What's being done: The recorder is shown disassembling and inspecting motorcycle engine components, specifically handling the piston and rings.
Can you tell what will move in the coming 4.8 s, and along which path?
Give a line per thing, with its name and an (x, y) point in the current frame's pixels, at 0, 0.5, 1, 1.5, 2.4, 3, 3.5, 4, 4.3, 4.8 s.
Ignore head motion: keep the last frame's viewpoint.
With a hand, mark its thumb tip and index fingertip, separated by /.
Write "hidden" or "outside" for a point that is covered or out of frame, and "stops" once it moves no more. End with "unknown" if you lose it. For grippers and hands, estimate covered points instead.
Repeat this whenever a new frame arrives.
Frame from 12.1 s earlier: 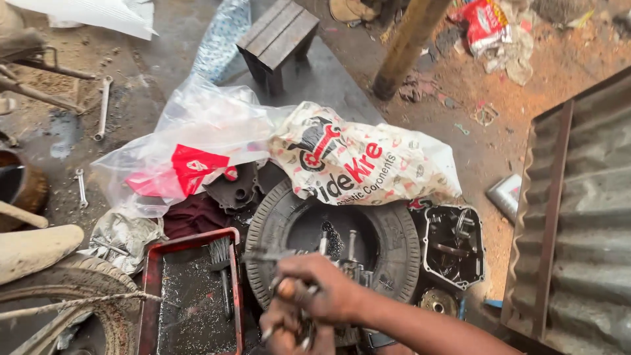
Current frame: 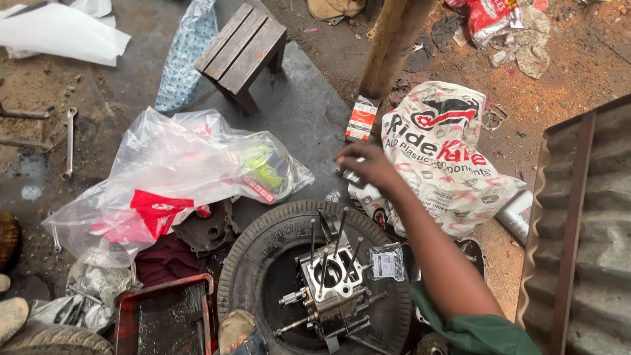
silver piston: (353, 178) (338, 171) (368, 133) hidden hidden hidden hidden hidden outside outside
thin wavy piston ring: hidden hidden (202, 255) (228, 233) outside hidden hidden outside outside outside
small orange and white box: (362, 118) (362, 118) (364, 104) (342, 130) outside outside outside outside outside hidden
right hand: (341, 162)/(337, 160) (318, 166)/(312, 156) (363, 109)/(373, 103) (353, 140)/(354, 129) outside outside outside outside outside outside

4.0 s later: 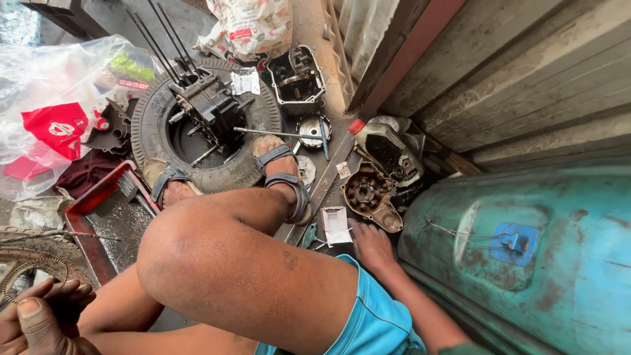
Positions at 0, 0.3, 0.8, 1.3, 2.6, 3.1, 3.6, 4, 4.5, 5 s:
silver piston: hidden (373, 229) (254, 312) (239, 320) (255, 299) (183, 341) outside (149, 291) (154, 290) (160, 291)
thin wavy piston ring: (35, 280) (36, 280) (169, 285) (126, 298) (121, 276) (90, 303) (172, 284) (174, 257) (191, 222) (150, 222)
left hand: (35, 314)/(54, 302) (39, 300)/(70, 293) (156, 320)/(176, 291) (120, 341)/(147, 311) (105, 309)/(141, 288) (80, 336)/(107, 316) (119, 326)/(161, 308) (105, 303)/(123, 271) (132, 311)/(130, 252) (149, 307)/(146, 253)
right hand: (357, 241)/(349, 222) (383, 208)/(375, 204) (276, 353)/(268, 264) outside/(247, 269) (255, 253)/(243, 285) (213, 329)/(217, 278) (211, 275)/(201, 257) (199, 275)/(189, 267) (211, 233)/(202, 225) (165, 222)/(149, 197)

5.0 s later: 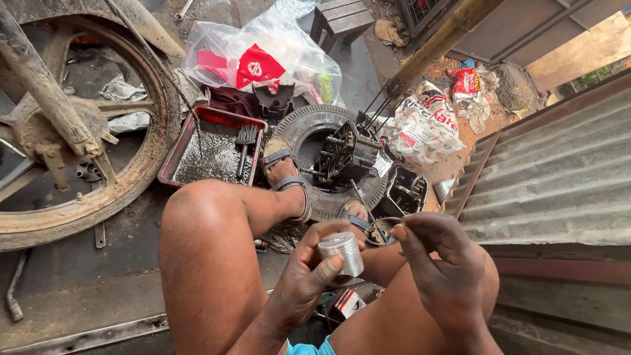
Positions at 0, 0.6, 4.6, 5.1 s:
silver piston: (340, 254) (337, 272) outside (209, 290)
thin wavy piston ring: (392, 223) (370, 224) hidden hidden
left hand: (340, 259)/(344, 225) (343, 265)/(353, 249) outside (172, 328)/(218, 238)
right hand: (404, 233)/(414, 216) (378, 238)/(381, 224) unknown

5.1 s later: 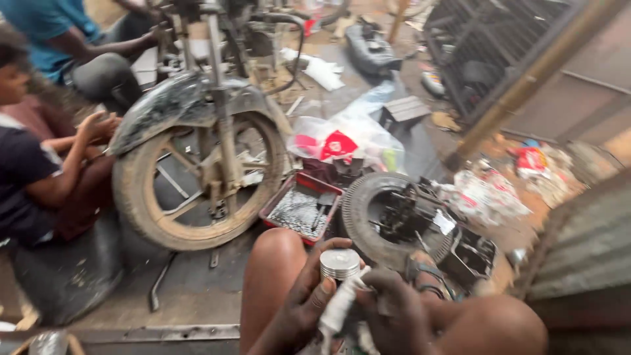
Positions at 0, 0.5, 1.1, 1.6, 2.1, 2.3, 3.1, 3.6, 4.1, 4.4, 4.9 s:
silver piston: (339, 267) (347, 265) (353, 256) (364, 258) (365, 263) (356, 256) (357, 261) (384, 292) (376, 282) stops
thin wavy piston ring: hidden hidden hidden hidden hidden hidden hidden (433, 266) (423, 280) (417, 287) (408, 298)
white rag: (340, 306) (354, 305) (376, 283) (373, 252) (377, 251) (374, 256) (342, 293) stops
left hand: (325, 278)/(342, 243) (347, 278)/(339, 243) (379, 272)/(352, 238) (360, 265)/(362, 239) (361, 271)/(360, 244) (353, 264)/(353, 241) (341, 256)/(358, 242) (369, 283)/(389, 275) (372, 283)/(382, 266) (375, 289)/(372, 271) (377, 294)/(373, 273)
right hand: (368, 290)/(373, 279) (365, 282)/(374, 279) (392, 276)/(398, 272) (381, 269)/(389, 263) (382, 264)/(389, 265) (362, 280)/(368, 278) (417, 291)/(420, 274) (439, 280)/(424, 249) (432, 292)/(428, 289) (425, 298)/(417, 286) (424, 301)/(416, 292)

